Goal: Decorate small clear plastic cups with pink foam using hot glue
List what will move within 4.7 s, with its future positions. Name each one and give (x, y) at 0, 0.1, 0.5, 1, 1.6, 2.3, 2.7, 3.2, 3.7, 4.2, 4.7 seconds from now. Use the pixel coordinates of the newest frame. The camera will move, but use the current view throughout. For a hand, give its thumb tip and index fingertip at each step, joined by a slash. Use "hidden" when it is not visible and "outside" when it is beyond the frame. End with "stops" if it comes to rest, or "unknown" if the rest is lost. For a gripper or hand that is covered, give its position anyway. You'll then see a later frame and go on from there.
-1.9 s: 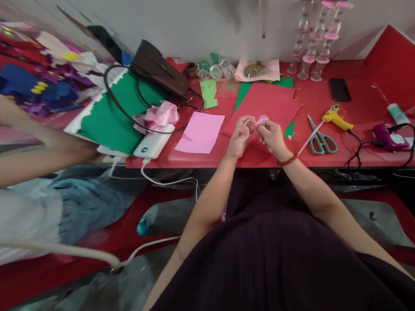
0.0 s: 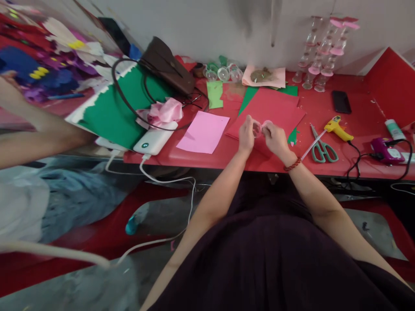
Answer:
small clear plastic cup: (256, 130) (257, 132) (256, 134) (257, 136) (257, 137) (255, 134) (255, 136) (255, 135) (252, 130) (248, 125) (260, 132)
left hand: (247, 109)/(259, 127) (249, 111)/(259, 130) (247, 112)/(258, 132) (252, 114)/(258, 134) (251, 114)/(260, 135) (248, 114)/(256, 136) (248, 116)/(256, 137) (250, 114)/(258, 134) (240, 111)/(254, 130) (239, 111)/(249, 118) (261, 124)/(261, 126)
right hand: (264, 130)/(263, 134) (265, 133)/(262, 136) (266, 128)/(268, 133) (262, 132)/(264, 136) (265, 130)/(265, 135) (262, 137)/(261, 138) (262, 136)/(262, 140) (262, 135)/(263, 139) (268, 133)/(268, 139) (252, 138)/(250, 139) (265, 127)/(260, 125)

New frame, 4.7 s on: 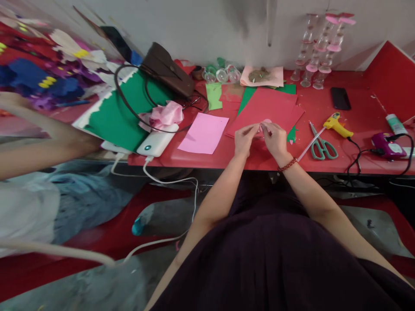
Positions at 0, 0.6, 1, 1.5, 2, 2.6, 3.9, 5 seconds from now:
left hand: (259, 124)/(259, 125) (256, 128)/(256, 131) (257, 129)/(258, 129) (256, 130)/(258, 129) (255, 133)/(259, 129) (260, 131)/(260, 131) (254, 130)/(257, 132) unknown
right hand: (263, 126)/(258, 125) (260, 130)/(257, 130) (261, 130)/(259, 127) (261, 131)/(259, 128) (264, 129)/(260, 127) (263, 131)/(259, 132) (263, 131)/(261, 134) (264, 129)/(261, 127)

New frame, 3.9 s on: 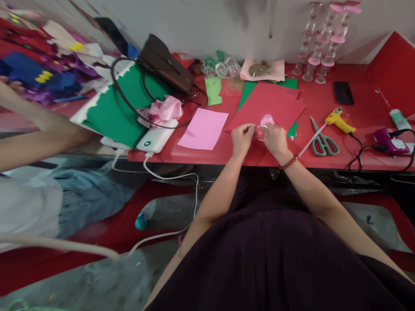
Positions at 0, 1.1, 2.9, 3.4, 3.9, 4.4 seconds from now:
small clear plastic cup: (261, 132) (263, 129) (248, 123) (246, 122) (242, 121) (250, 122)
yellow hot glue gun: (338, 119) (338, 119) (344, 86) (289, 105) (286, 111) (285, 124)
right hand: (264, 127)/(261, 130) (265, 125)/(262, 122) (332, 100)/(330, 99) (282, 111)/(290, 122) (280, 113)/(288, 128) (281, 128)/(282, 139)

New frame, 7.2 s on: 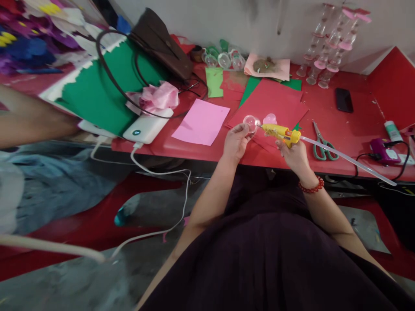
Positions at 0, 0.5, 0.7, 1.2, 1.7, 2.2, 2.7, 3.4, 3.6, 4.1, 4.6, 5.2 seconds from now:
small clear plastic cup: (251, 124) (252, 125) (252, 125) (252, 125) (251, 125) (249, 125) (249, 126) (242, 124) (242, 125) (244, 125) (262, 107) (291, 109)
yellow hot glue gun: (283, 133) (284, 131) (284, 131) (286, 130) (284, 132) (281, 136) (293, 131) (343, 121) (341, 123) (339, 121) (343, 124) (343, 124)
left hand: (250, 123)/(246, 128) (251, 124)/(246, 130) (251, 124)/(246, 130) (250, 124)/(245, 130) (250, 123)/(245, 129) (248, 123)/(243, 128) (247, 124)/(242, 127) (238, 119)/(235, 125) (240, 119)/(236, 126) (243, 120)/(238, 127) (260, 110)/(253, 112) (274, 126)/(267, 119)
right hand: (271, 139)/(281, 148) (273, 135)/(282, 147) (272, 135)/(281, 147) (274, 134)/(280, 143) (273, 135)/(280, 145) (270, 140)/(277, 146) (284, 135)/(287, 146) (333, 129)/(345, 122) (333, 131)/(346, 125) (332, 125)/(347, 121) (302, 98)/(303, 101) (290, 102)/(295, 114)

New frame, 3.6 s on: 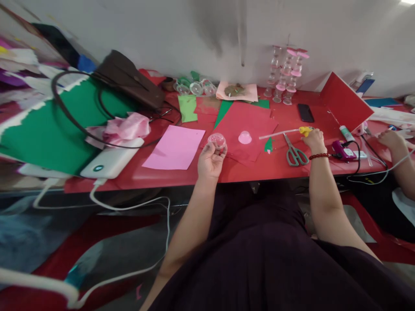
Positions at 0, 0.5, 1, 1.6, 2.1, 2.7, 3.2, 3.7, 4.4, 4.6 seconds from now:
small clear plastic cup: (217, 144) (220, 145) (233, 127) (261, 125) (265, 163) (260, 176) (256, 159) (250, 137) (241, 138) (241, 137)
clear cup with pink foam base: (245, 137) (245, 137) (245, 137) (245, 139) (234, 170) (243, 176) (242, 161) (238, 137) (240, 142) (239, 141)
left hand: (214, 139)/(211, 146) (217, 140)/(213, 147) (231, 130)/(224, 132) (249, 141)/(241, 136) (242, 173)/(234, 157) (233, 179)/(244, 159) (234, 162)/(240, 142) (231, 132)/(237, 118) (241, 144)/(241, 133) (244, 144)/(240, 134)
right hand: (302, 139)/(311, 132) (300, 133)/(312, 128) (268, 115)/(270, 117) (257, 120)/(265, 129) (268, 157)/(262, 154) (264, 169)/(260, 170) (259, 152)/(254, 153) (252, 128)/(250, 133) (237, 142)/(237, 129) (239, 142)/(236, 127)

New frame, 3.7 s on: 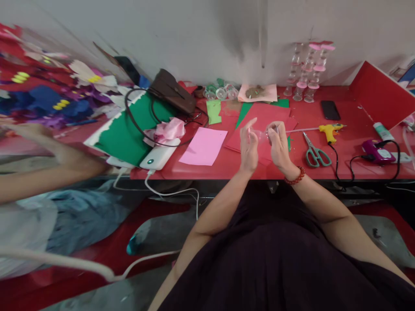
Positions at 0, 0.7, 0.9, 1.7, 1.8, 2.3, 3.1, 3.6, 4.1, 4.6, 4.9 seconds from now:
small clear plastic cup: (268, 136) (260, 137) (259, 137) (261, 132) (261, 132) (261, 132) (261, 132) (257, 135) (257, 135) (259, 132) (262, 133)
left hand: (250, 131)/(256, 118) (259, 144)/(259, 133) (262, 143)/(259, 133) (263, 141)/(256, 128) (260, 140)/(252, 123) (258, 143)/(263, 127) (267, 144)/(251, 122) (263, 145)/(255, 127) (264, 144)/(256, 129) (261, 141)/(257, 131) (257, 141)/(257, 132)
right hand: (270, 127)/(267, 132) (255, 141)/(256, 128) (257, 141)/(255, 127) (266, 140)/(263, 121) (269, 139)/(265, 121) (269, 144)/(259, 124) (276, 141)/(269, 123) (266, 143)/(252, 130) (266, 142)/(252, 130) (273, 136)/(268, 126) (273, 131)/(269, 133)

